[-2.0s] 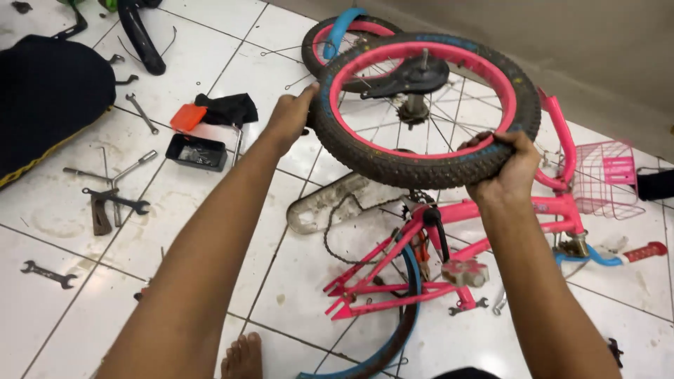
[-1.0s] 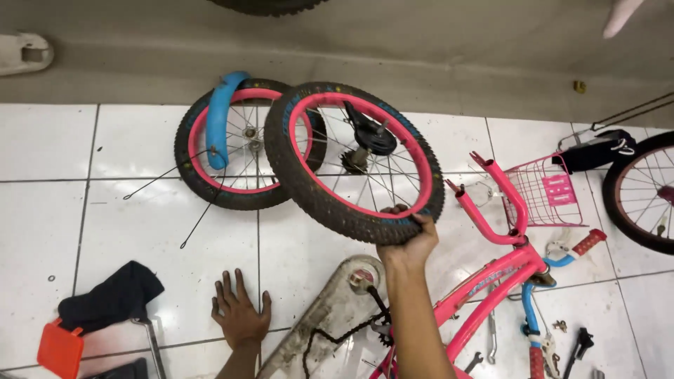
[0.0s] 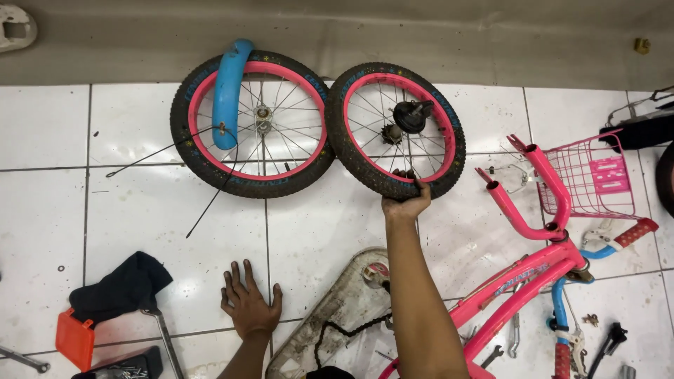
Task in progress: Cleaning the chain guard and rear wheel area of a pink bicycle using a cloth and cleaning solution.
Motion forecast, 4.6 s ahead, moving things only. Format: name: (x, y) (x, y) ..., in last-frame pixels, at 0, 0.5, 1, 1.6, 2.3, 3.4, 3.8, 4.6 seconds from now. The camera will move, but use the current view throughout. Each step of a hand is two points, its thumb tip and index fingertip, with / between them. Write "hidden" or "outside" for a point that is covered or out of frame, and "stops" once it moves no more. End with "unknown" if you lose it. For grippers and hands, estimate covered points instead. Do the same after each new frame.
pink-rimmed rear wheel with black brake drum: (396, 128) (403, 132) (424, 147) stops
pink bicycle frame with blue handlebar and basket: (500, 295) (500, 295) (500, 295) (500, 295) (493, 268) (424, 249) (417, 254) (416, 238)
left hand: (276, 287)/(244, 263) (278, 291)/(245, 264) (279, 287)/(248, 262) (288, 336)/(272, 328) outside (294, 375)/(288, 357) (289, 371)/(277, 360) outside/(399, 365)
right hand: (419, 181)/(414, 173) (428, 178)/(418, 178) (387, 237)/(386, 239) (479, 365)/(477, 339) (477, 327)/(485, 315) (517, 296)/(514, 281) (534, 301)/(525, 292) (541, 314)/(539, 312)

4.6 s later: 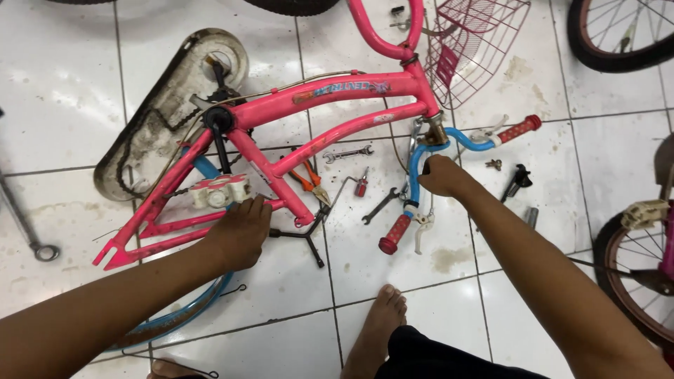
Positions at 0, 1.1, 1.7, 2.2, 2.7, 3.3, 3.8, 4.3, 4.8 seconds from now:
pink bicycle frame with blue handlebar and basket: (295, 105) (284, 113) (300, 98) (318, 106) (315, 150) (302, 104) (287, 90) (274, 88) (279, 85)
left hand: (254, 239)/(263, 215) (275, 222)/(256, 230) (280, 223)/(252, 223) (255, 231)/(233, 231) (197, 224)/(195, 226) (184, 156)/(215, 109) (170, 134)/(194, 103) (153, 114)/(187, 102) (171, 108)/(190, 101)
right hand: (424, 177)/(426, 179) (399, 158)/(404, 159) (431, 155)/(438, 155) (535, 153)/(578, 121) (576, 145)/(590, 104) (575, 50)/outside (510, 3)/outside outside (408, 36)/outside

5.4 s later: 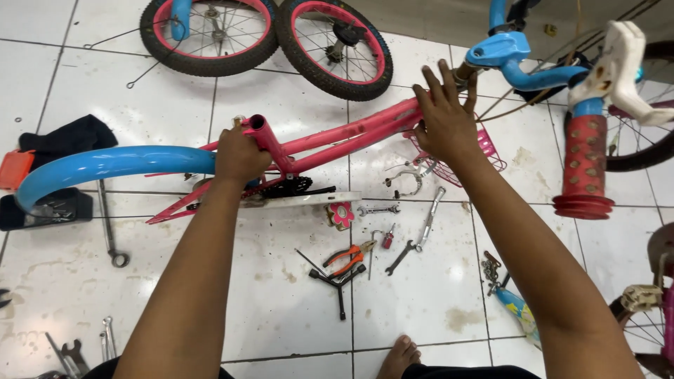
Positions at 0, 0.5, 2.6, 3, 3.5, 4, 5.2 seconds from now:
pink bicycle frame with blue handlebar and basket: (337, 144) (340, 140) (358, 133) (353, 135) (342, 135) (344, 140) (330, 138)
left hand: (263, 149)/(260, 152) (257, 152)/(255, 150) (255, 156)/(256, 133) (250, 154)/(252, 132) (251, 154)/(250, 130) (250, 158)/(253, 134) (250, 173)/(252, 145)
right hand: (417, 126)/(419, 88) (470, 143)/(474, 141) (513, 140)/(527, 123) (329, 205)/(314, 180) (311, 197)/(288, 188) (316, 203)/(289, 197) (354, 127)/(363, 138)

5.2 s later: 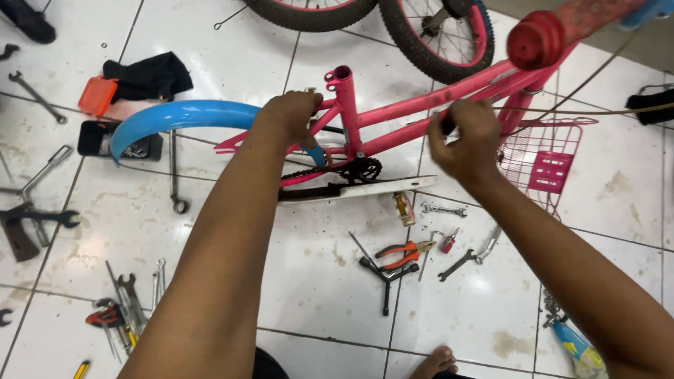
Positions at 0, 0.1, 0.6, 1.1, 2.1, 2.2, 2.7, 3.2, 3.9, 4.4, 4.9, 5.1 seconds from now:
left hand: (308, 144)/(315, 114) (305, 149)/(315, 112) (301, 148)/(312, 110) (296, 133)/(304, 105) (297, 128)/(300, 109) (297, 125)/(299, 108) (296, 124)/(292, 101) (295, 123)/(290, 116) (267, 153)/(257, 128) (259, 164)/(254, 155) (290, 138)/(267, 149) (328, 173)/(310, 171)
right hand: (437, 116)/(446, 130) (514, 80)/(523, 90) (545, 44)/(556, 35) (544, 48)/(564, 32) (533, 38)/(551, 29) (528, 31)/(537, 31) (515, 22)/(515, 21) (511, 19)/(517, 14) (500, 33)/(512, 27) (506, 45)/(526, 20) (519, 63)/(551, 29) (513, 116)/(520, 93)

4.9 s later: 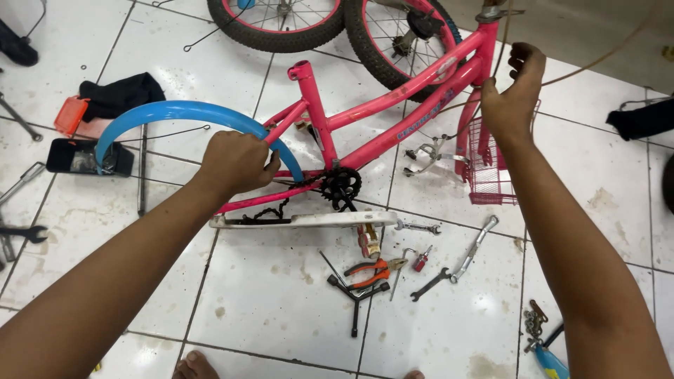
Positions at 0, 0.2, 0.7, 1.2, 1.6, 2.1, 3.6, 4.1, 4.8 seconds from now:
pink bicycle frame with blue handlebar and basket: (374, 132) (370, 134) (370, 134) (370, 134) (370, 134) (369, 154) (373, 143) (377, 139) (374, 152)
left hand: (270, 154)/(248, 166) (309, 187)/(292, 186) (332, 234)/(328, 231) (382, 202)/(385, 198) (353, 187)/(358, 181) (370, 182)/(363, 164) (374, 20)/outside (375, 17)/outside (371, 33)/(368, 2)
right hand: (486, 79)/(511, 47) (484, 128)/(488, 106) (460, 269)/(457, 255) (416, 227)/(418, 206) outside (404, 9)/outside (417, 8)/outside (429, 15)/outside (455, 149)/(453, 129)

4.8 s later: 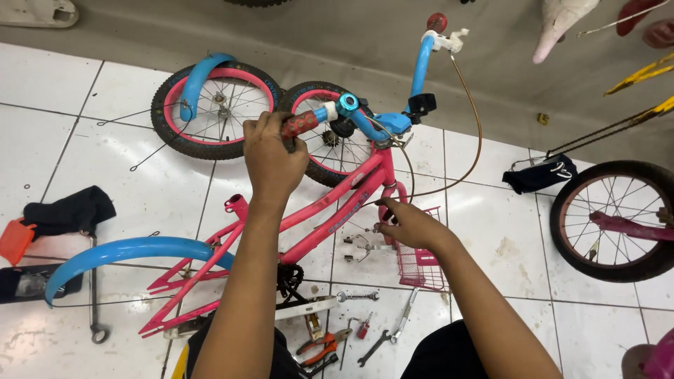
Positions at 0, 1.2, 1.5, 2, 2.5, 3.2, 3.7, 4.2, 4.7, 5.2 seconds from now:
pink bicycle frame with blue handlebar and basket: (316, 223) (307, 220) (327, 213) stops
dark navy cloth with plastic bottle: (539, 175) (539, 175) (539, 175) (539, 175) (539, 175) (539, 175) (551, 183) (569, 181) (582, 233) (431, 256)
left hand: (297, 144)/(293, 120) (467, 190)/(484, 188) (461, 282)/(465, 271) (438, 277)/(445, 269) (445, 262)/(443, 261) (495, 274)/(496, 271) (494, 268)/(495, 265) (500, 252)/(505, 246) (503, 265)/(510, 254) (244, 346)/(258, 325)
right hand: (379, 229)/(380, 207) (395, 280)/(389, 262) (500, 329)/(499, 310) (522, 313)/(524, 298) (490, 275)/(479, 269) (550, 188)/(577, 194) (554, 181)/(562, 182) (572, 184)/(577, 184) (597, 251)/(603, 239) (465, 301)/(468, 287)

